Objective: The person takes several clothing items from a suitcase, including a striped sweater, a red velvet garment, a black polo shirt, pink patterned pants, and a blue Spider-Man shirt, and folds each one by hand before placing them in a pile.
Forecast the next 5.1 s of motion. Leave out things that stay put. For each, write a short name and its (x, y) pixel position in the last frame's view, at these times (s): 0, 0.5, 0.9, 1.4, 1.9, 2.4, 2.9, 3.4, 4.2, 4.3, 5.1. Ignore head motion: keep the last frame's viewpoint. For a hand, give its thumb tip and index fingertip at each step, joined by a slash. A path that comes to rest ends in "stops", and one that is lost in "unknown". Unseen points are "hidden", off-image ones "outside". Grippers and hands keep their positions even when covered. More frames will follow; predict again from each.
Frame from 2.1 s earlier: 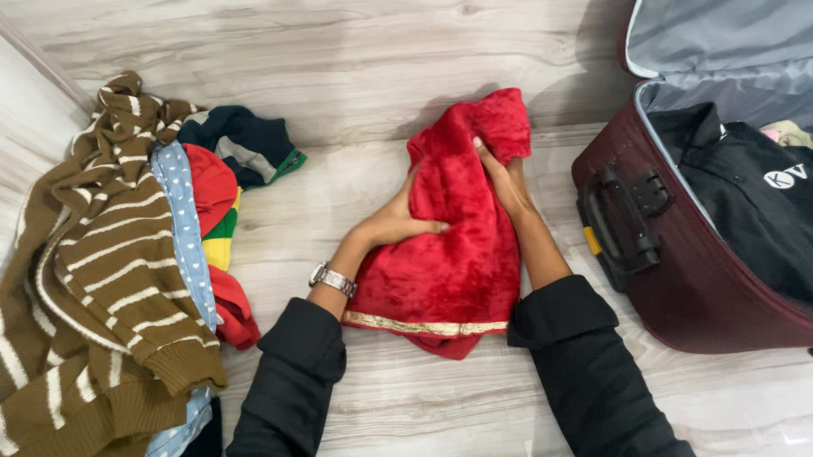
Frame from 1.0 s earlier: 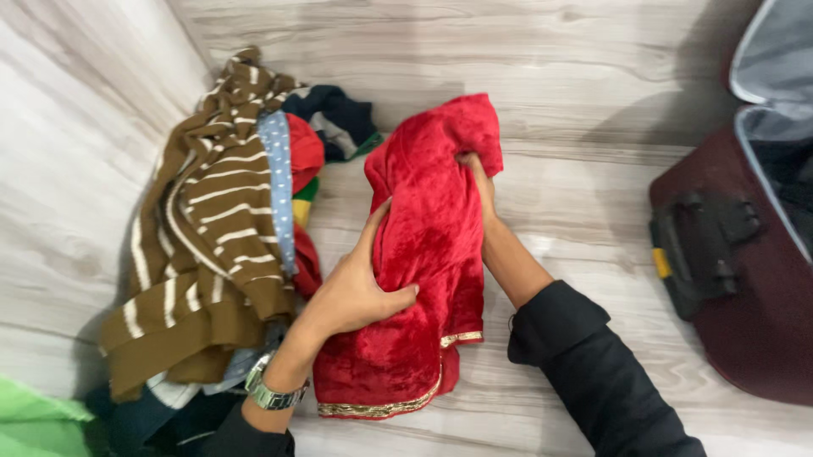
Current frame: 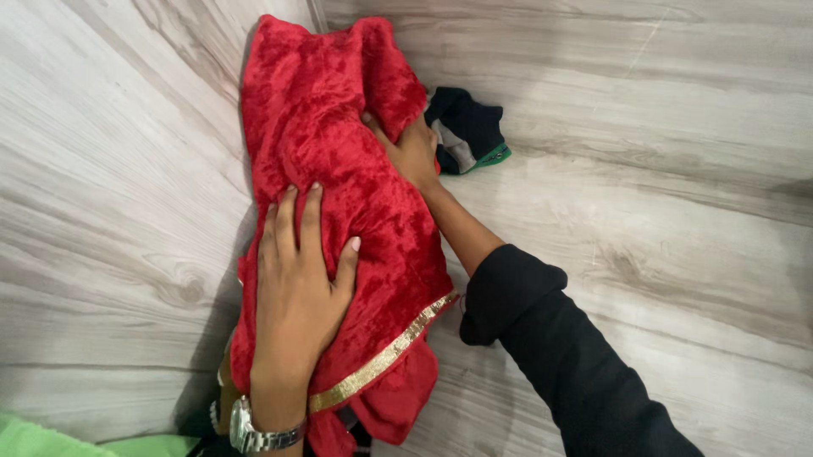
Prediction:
red velvet garment with gold trim: (346, 216) (360, 234) (359, 255) stops
black polo shirt with KVR logo: outside outside outside outside outside outside outside outside hidden hidden (759, 264)
left hand: (354, 243)/(313, 188) (383, 252)/(347, 193) (747, 363)/(733, 285) outside outside outside outside outside unknown
right hand: (367, 121)/(393, 93) (470, 173)/(478, 136) (750, 280)/(750, 208) unknown

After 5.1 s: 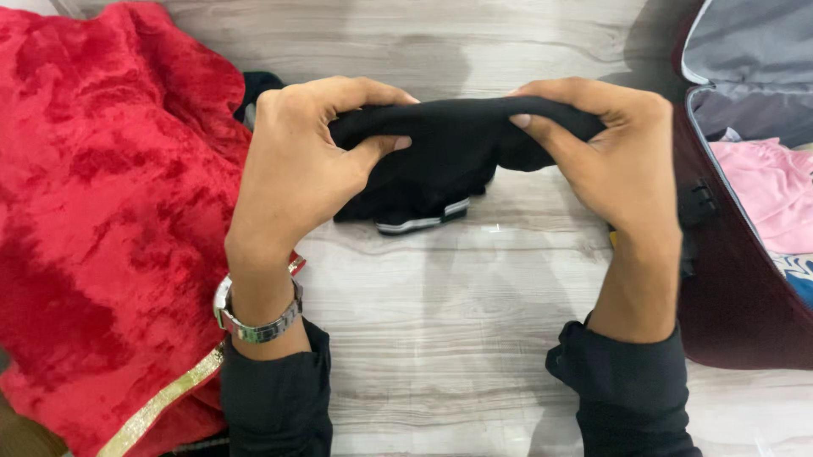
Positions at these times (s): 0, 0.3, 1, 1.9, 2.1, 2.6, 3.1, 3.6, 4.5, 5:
black polo shirt with KVR logo: (438, 159) (502, 212) (467, 105) (425, 252) (427, 250) (414, 255) (428, 254) (431, 253) (428, 240) (442, 234)
left hand: (401, 136)/(405, 102) (436, 178)/(433, 119) (427, 137)/(423, 103) (431, 168)/(418, 143) (428, 167)/(419, 141) (422, 163)/(411, 146) (426, 173)/(422, 162) (423, 172)/(419, 156) (384, 125)/(415, 83) (390, 151)/(364, 130)
right hand: (519, 118)/(518, 93) (609, 162)/(614, 133) (586, 102)/(603, 87) (434, 158)/(441, 139) (435, 158)/(444, 144) (436, 155)/(446, 150) (441, 156)/(443, 150) (439, 159)/(455, 133) (480, 130)/(499, 129) (517, 117)/(520, 107)

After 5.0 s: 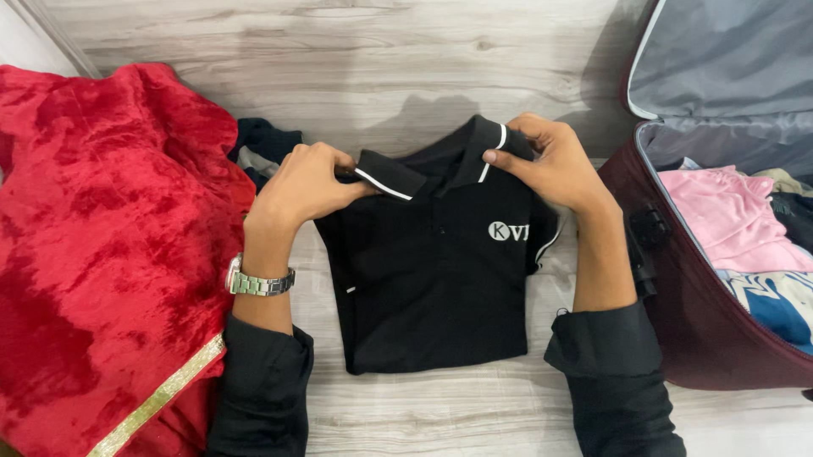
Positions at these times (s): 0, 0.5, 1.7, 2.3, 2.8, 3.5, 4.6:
black polo shirt with KVR logo: (438, 267) (429, 266) (412, 215) (462, 328) (435, 339) (432, 329) (432, 330)
left hand: (378, 190)/(355, 172) (390, 167)/(389, 148) (349, 203)/(360, 189) (338, 172)/(340, 157) (385, 178)/(383, 163) (411, 207)/(409, 198) (414, 206)/(410, 207)
right hand: (488, 157)/(493, 148) (511, 222)/(506, 200) (527, 177)/(520, 166) (572, 144)/(572, 129) (497, 169)/(501, 158) (411, 211)/(433, 205) (421, 209)/(429, 204)

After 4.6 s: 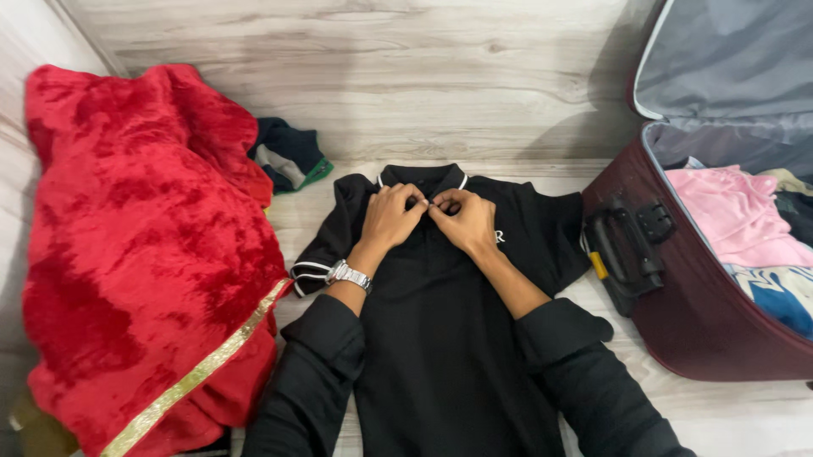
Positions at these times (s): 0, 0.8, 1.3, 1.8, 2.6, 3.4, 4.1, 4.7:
black polo shirt with KVR logo: (442, 324) (443, 323) (441, 318) (445, 315) (444, 307) stops
left hand: (424, 203)/(420, 204) (428, 204)/(420, 205) (411, 187)/(407, 191) (430, 210)/(437, 200) (430, 211)/(423, 206) (429, 201)/(422, 198) (401, 197)/(388, 174) (379, 203)/(354, 186)
right hand: (431, 206)/(438, 201) (433, 202)/(439, 204) (451, 187)/(450, 191) (461, 183)/(467, 184) (431, 205)/(441, 205) (451, 191)/(454, 194) (459, 201)/(481, 185) (489, 203)/(498, 185)

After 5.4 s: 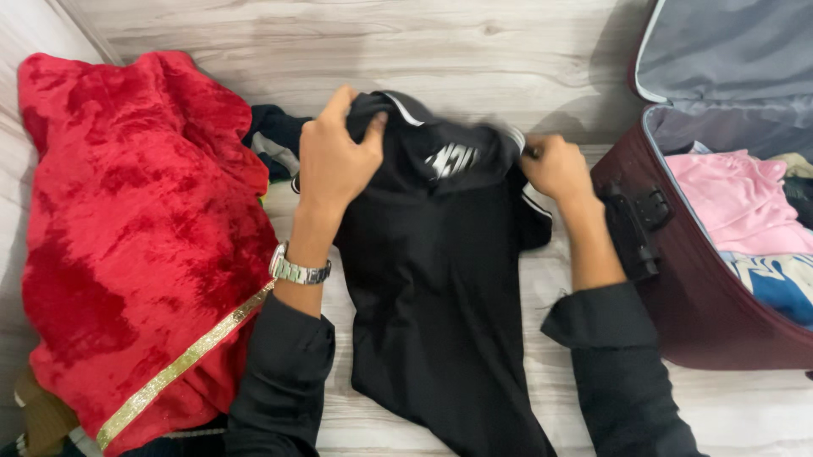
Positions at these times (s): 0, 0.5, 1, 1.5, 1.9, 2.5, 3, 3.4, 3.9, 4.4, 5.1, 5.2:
black polo shirt with KVR logo: (438, 273) (608, 213) (408, 220) (390, 218) (403, 225) (432, 264) (413, 244) (413, 241) (415, 234) (437, 234) (398, 193) (398, 187)
left hand: (380, 110)/(360, 102) (675, 331)/(660, 237) (350, 190)/(282, 162) (469, 273)/(455, 256) (490, 270)/(476, 269) (447, 236)/(442, 216) (396, 219)/(380, 188) (393, 212)/(374, 183) (396, 212)/(374, 181) (430, 222)/(415, 214) (432, 219)/(425, 216) (434, 209)/(428, 208)
right hand: (518, 162)/(526, 154) (639, 90)/(649, 73) (363, 47)/outside (455, 188)/(465, 165) (497, 164)/(512, 157) (485, 166)/(498, 149) (479, 189)/(496, 158) (494, 175)/(498, 180) (505, 159)/(527, 134) (496, 262)/(510, 248) (513, 203)/(518, 187) (531, 187)/(532, 180)

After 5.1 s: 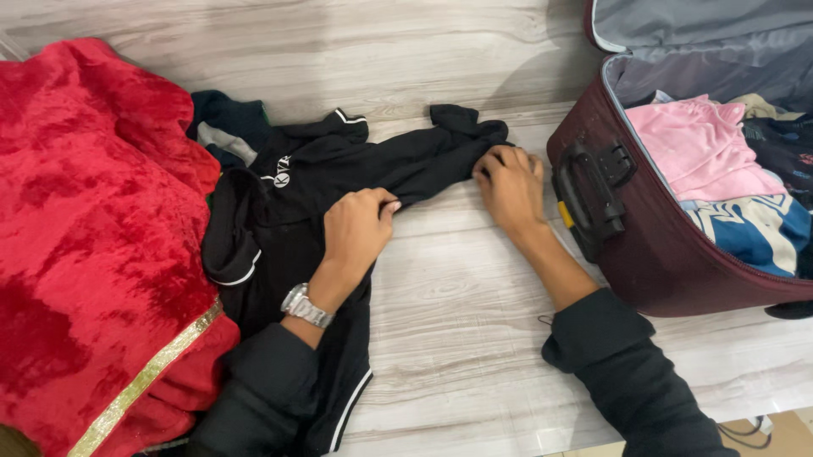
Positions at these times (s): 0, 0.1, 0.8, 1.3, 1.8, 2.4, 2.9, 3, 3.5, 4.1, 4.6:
black polo shirt with KVR logo: (356, 178) (354, 170) (388, 206) (393, 211) (392, 234) (406, 234) (392, 255) (391, 256) (398, 255) (384, 255) (382, 183)
left hand: (393, 201)/(386, 199) (392, 190)/(387, 190) (385, 210)/(376, 201) (380, 209)/(368, 179) (364, 198)/(358, 187) (401, 305)/(396, 214) (374, 295)/(356, 221) (381, 288)/(358, 225) (370, 291)/(343, 243) (328, 365)/(334, 245) (350, 214)/(306, 138)
right hand: (476, 178)/(479, 161) (492, 160)/(492, 152) (467, 177)/(477, 170) (477, 277)/(465, 269) (422, 212)/(426, 177) (456, 283)/(428, 205) (440, 274)/(417, 208) (446, 292)/(409, 221) (465, 270)/(443, 206) (455, 313)/(420, 214) (459, 193)/(476, 140)

